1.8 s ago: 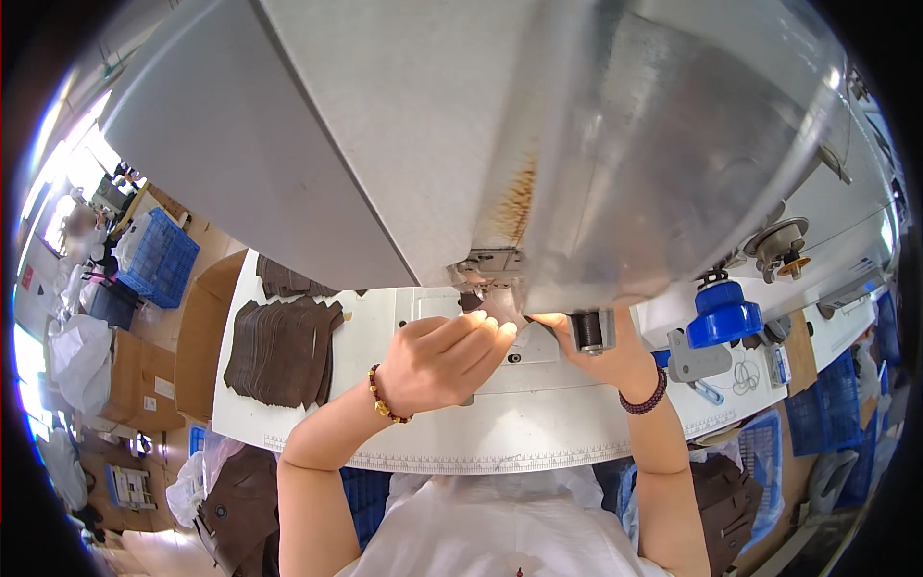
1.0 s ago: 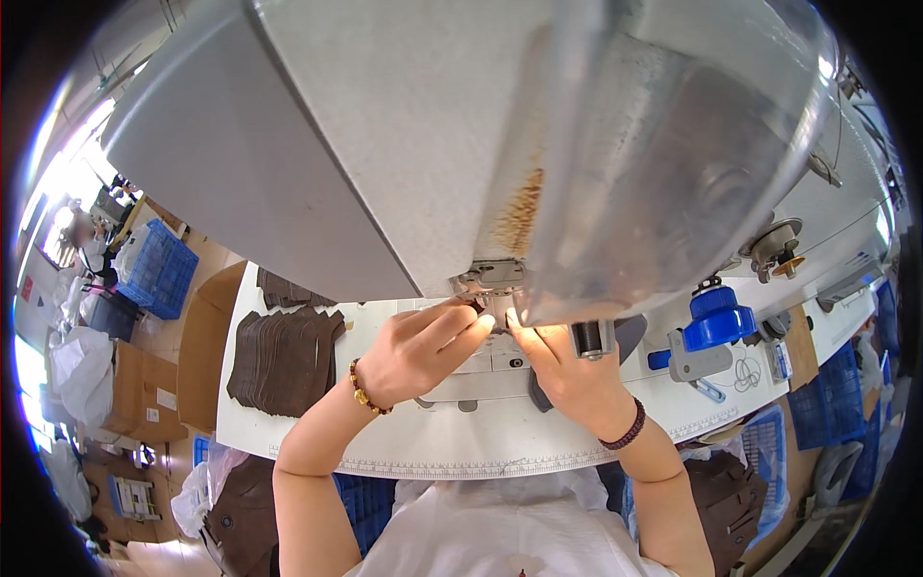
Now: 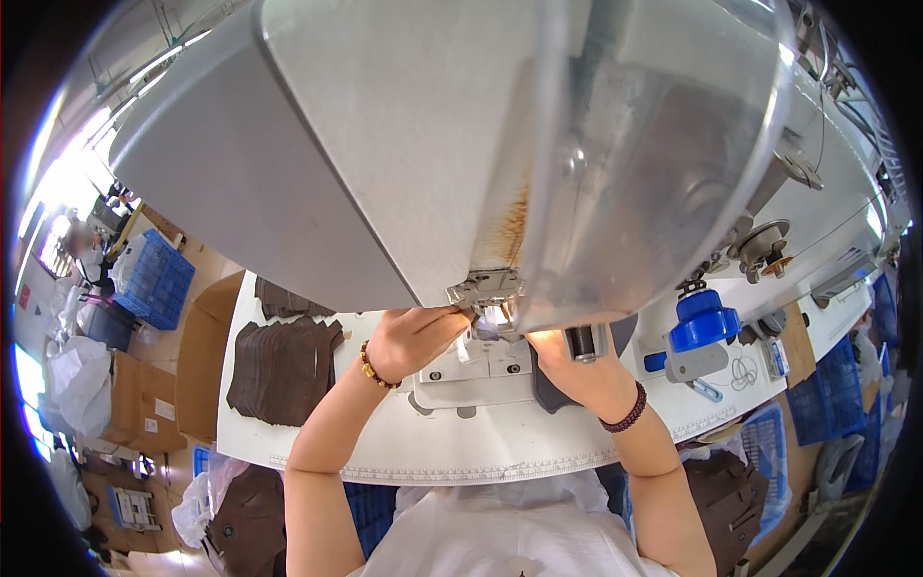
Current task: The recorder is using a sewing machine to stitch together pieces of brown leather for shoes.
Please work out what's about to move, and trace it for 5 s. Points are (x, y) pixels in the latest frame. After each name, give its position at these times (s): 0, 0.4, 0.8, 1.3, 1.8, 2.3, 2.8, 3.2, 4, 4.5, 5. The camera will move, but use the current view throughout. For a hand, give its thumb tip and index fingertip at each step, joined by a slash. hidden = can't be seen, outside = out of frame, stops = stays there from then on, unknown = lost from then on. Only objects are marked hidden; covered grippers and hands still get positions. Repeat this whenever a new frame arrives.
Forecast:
brown leather shoe upper with round badge: (552, 361) (558, 364) (587, 354) (611, 373) (553, 374) (550, 369) (546, 376) (547, 384) (552, 383) (551, 381) (556, 370)
curved brown leather strip: hidden hidden hidden hidden hidden (330, 342) (410, 367) (508, 406) (514, 406) (518, 402) (530, 394)
left hand: (464, 318)/(467, 316) (466, 329)/(469, 323) (515, 412)/(542, 400) (537, 465)/(563, 449) (434, 372)/(424, 362) (341, 348)/(324, 340) (371, 349)/(374, 292) (475, 361)/(487, 348) (471, 369)/(490, 348) (468, 364)/(488, 343) (471, 355)/(488, 331)
right hand: (535, 343)/(526, 327) (559, 320)/(541, 298) (624, 379)/(611, 348) (658, 366)/(709, 307) (565, 314)/(572, 286) (558, 311)/(575, 285) (551, 313)/(568, 308) (542, 332)/(550, 310) (541, 327)/(553, 298) (537, 324)/(541, 306) (554, 307)/(549, 289)

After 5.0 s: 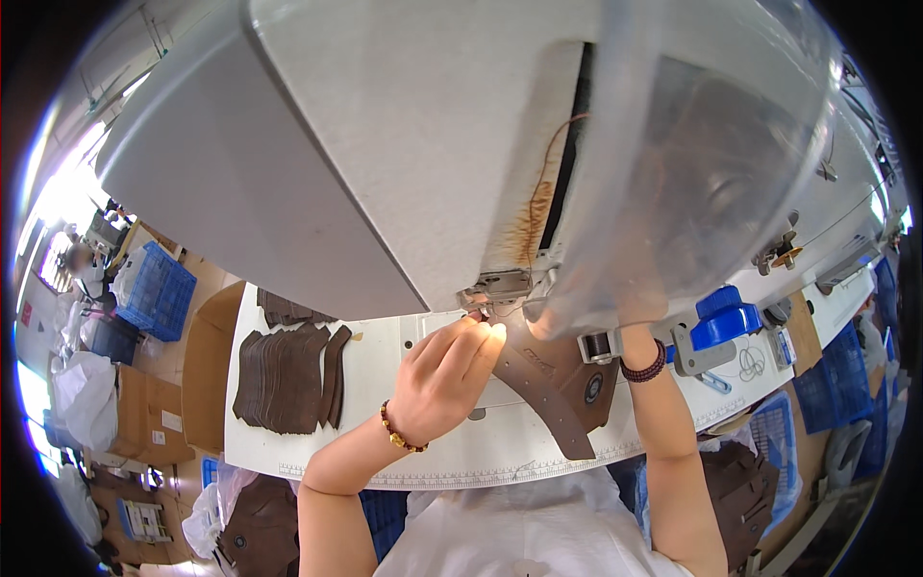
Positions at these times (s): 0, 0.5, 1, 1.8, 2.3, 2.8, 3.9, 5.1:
brown leather shoe upper with round badge: (567, 368) (572, 368) (580, 366) (591, 359) (575, 351) (572, 356) (550, 395) (550, 378)
curved brown leather strip: (542, 394) (547, 390) (550, 375) (533, 397) (546, 388) (524, 392) (487, 370) hidden
left hand: (481, 356)/(498, 332) (482, 354)/(497, 332) (499, 349)/(505, 318) (486, 377)/(506, 352) (497, 375)/(510, 352) (483, 360)/(502, 338) (484, 380)/(495, 363) (474, 357)/(486, 338)
right hand: (561, 304)/(556, 286) (555, 300)/(554, 262) (562, 327)/(572, 258) (567, 423)/(561, 402) (599, 415)/(564, 388) (557, 432)/(541, 396) (594, 356)/(594, 316) (593, 310)/(593, 284)

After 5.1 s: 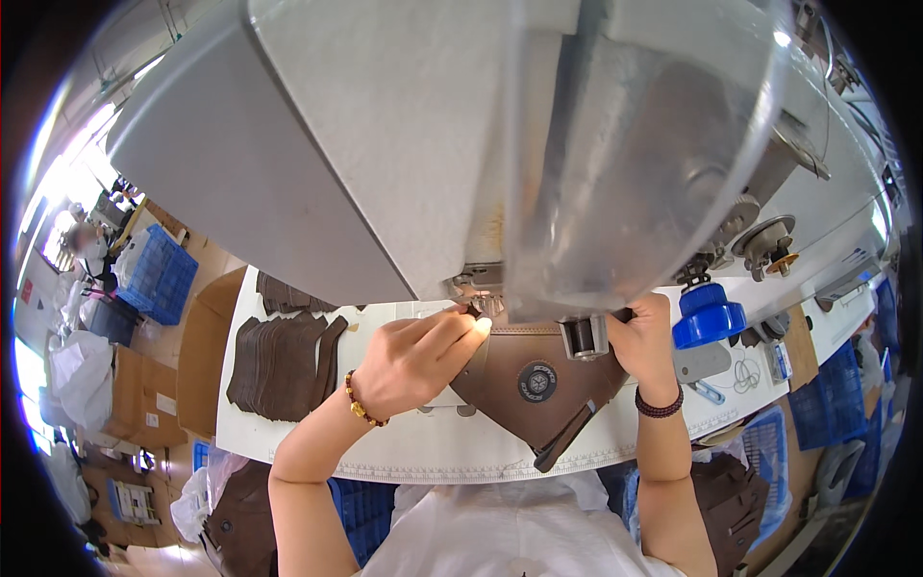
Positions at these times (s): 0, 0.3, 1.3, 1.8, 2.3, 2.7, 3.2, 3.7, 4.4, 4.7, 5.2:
brown leather shoe upper with round badge: (539, 378) (547, 367) (544, 345) (530, 337) (523, 332) (522, 331) (511, 315) (540, 338) (571, 362) (584, 372) (194, 477)
left hand: (465, 353)/(477, 334) (460, 346)/(476, 332) (465, 355)/(480, 334) (463, 356)/(476, 339) (466, 361)/(476, 348) (462, 366)/(473, 358) (464, 341)/(479, 329) (457, 331)/(471, 316) (470, 340)/(470, 324) (515, 423)/(539, 434) (148, 509)/(139, 509)
right hand: (586, 312)/(587, 287) (581, 301)/(589, 276) (523, 404)/(510, 381) (535, 386)/(516, 362) (540, 380)/(516, 356) (537, 395)/(519, 370) (559, 358)/(520, 338) (537, 346)/(529, 324) (556, 353)/(530, 316) (519, 474)/(523, 439) (554, 526)/(548, 519)

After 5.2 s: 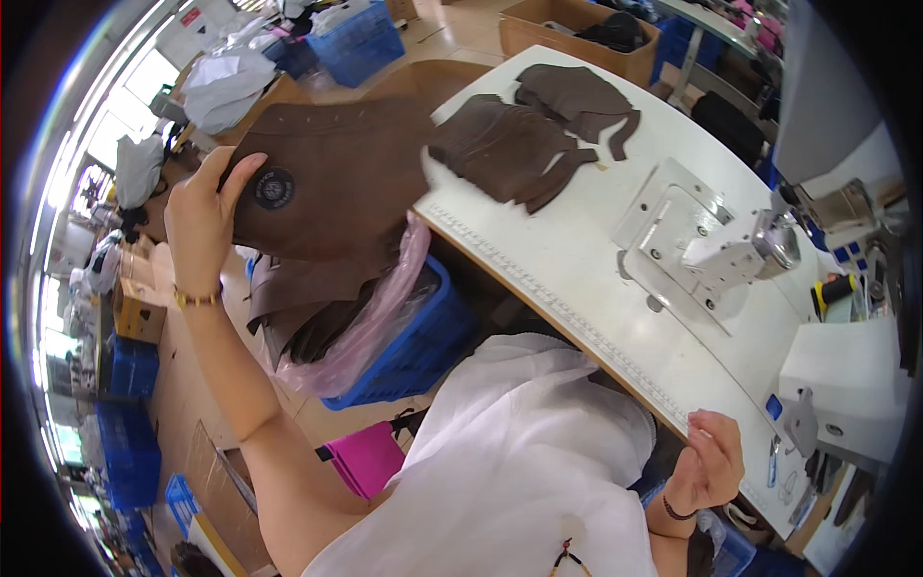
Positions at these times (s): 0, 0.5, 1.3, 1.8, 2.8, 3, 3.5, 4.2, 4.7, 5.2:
brown leather shoe upper with round badge: (329, 176) (337, 260) hidden hidden hidden (363, 237) stops
brown leather shoe upper with zipper: hidden hidden hidden (665, 575) (714, 423) (740, 355) (697, 362) (681, 411) (700, 407) (706, 382)
left hand: (260, 157)/(242, 158) (342, 270)/(333, 231) (376, 204)/(375, 198) (619, 236)/(610, 224) (678, 310)/(642, 323) (719, 304)/(686, 316) (693, 261)/(713, 290) (698, 319)/(698, 355) (728, 370)/(729, 353) (737, 347)/(738, 312)
right hand: (686, 447)/(691, 436) (709, 405)/(711, 394) (770, 563)/(776, 562) outside (709, 389)/(740, 345) (728, 337)/(765, 297) (707, 351)/(736, 311) (718, 384)/(738, 361) (708, 392)/(726, 381) (639, 446)/(659, 446)

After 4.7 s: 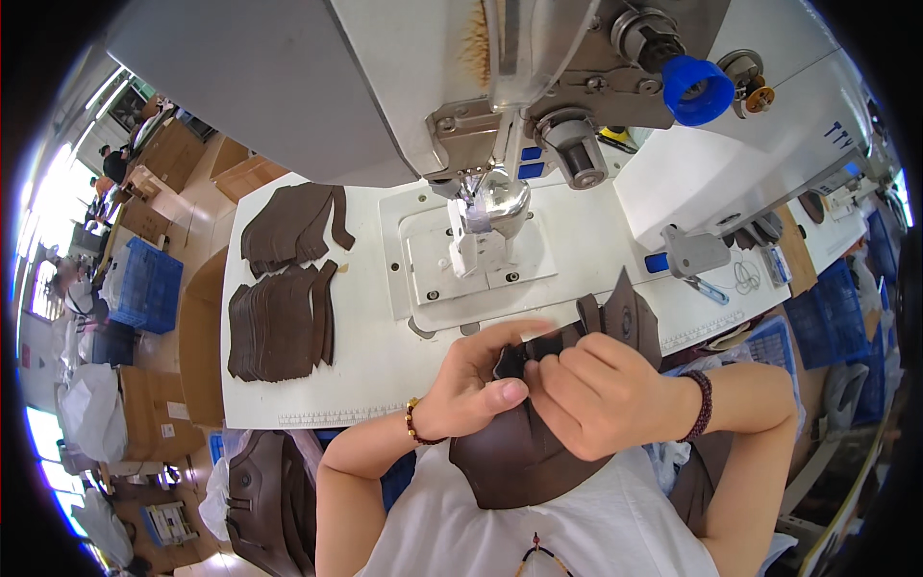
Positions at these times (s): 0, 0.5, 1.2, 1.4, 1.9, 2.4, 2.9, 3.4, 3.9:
brown leather shoe upper with zipper: (545, 415) (542, 378) (540, 345) (529, 339) (555, 288) (561, 287) (559, 294) stops
curved brown leather strip: (340, 218) (340, 218) (340, 218) (340, 218) (357, 244) (370, 265) (375, 268) (464, 328) (444, 314)
left hand: (523, 392)/(544, 330) (538, 329)/(522, 288) (512, 329)/(496, 240) (510, 309)/(497, 238) (369, 202)/(363, 197) (371, 219)/(368, 210) (348, 227)/(356, 215) (463, 281)/(483, 270) (466, 264)/(484, 247)
right hand: (548, 390)/(550, 373) (537, 470)/(555, 454) (525, 351)/(523, 298) (521, 326)/(538, 291) (558, 196)/(558, 193) (553, 224)/(560, 220) (571, 225)/(561, 204) (606, 198)/(562, 195) (550, 234)/(539, 225)

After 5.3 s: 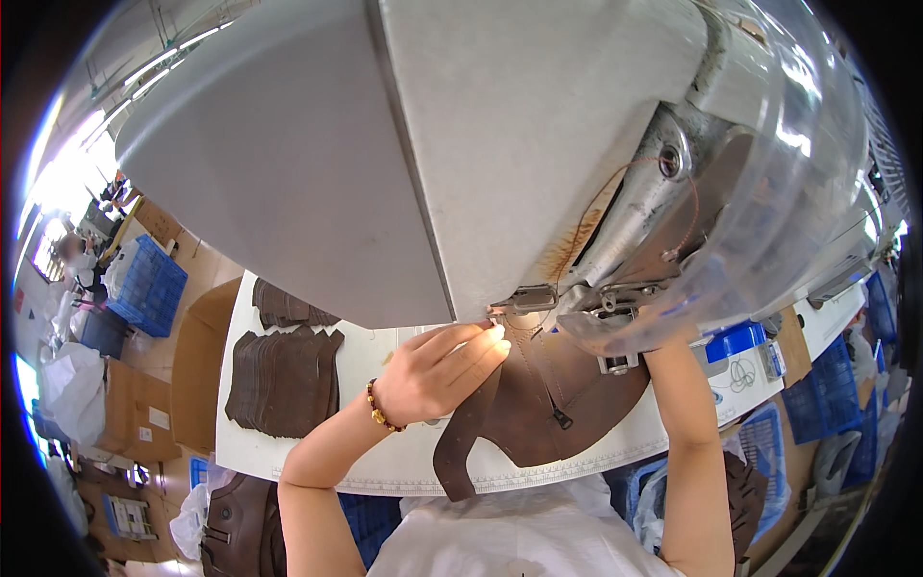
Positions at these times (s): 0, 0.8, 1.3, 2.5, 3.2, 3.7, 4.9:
brown leather shoe upper with zipper: (555, 397) (555, 400) (556, 403) (551, 389) (541, 399) (544, 392) (534, 370)
curved brown leather strip: (463, 426) (459, 428) (461, 428) (455, 426) (466, 428) (471, 421) (482, 406)
left hand: (477, 359)/(499, 345) (473, 362)/(498, 348) (480, 366)/(498, 346) (489, 363)/(506, 335) (471, 389)/(487, 379) (476, 380)/(490, 371) (467, 393)/(489, 376)
right hand: (556, 300)/(558, 290) (564, 326)/(562, 302) (553, 303)/(548, 274) (535, 447)/(514, 411) (554, 450)/(528, 429) (562, 440)/(535, 414) (543, 418)/(536, 400)

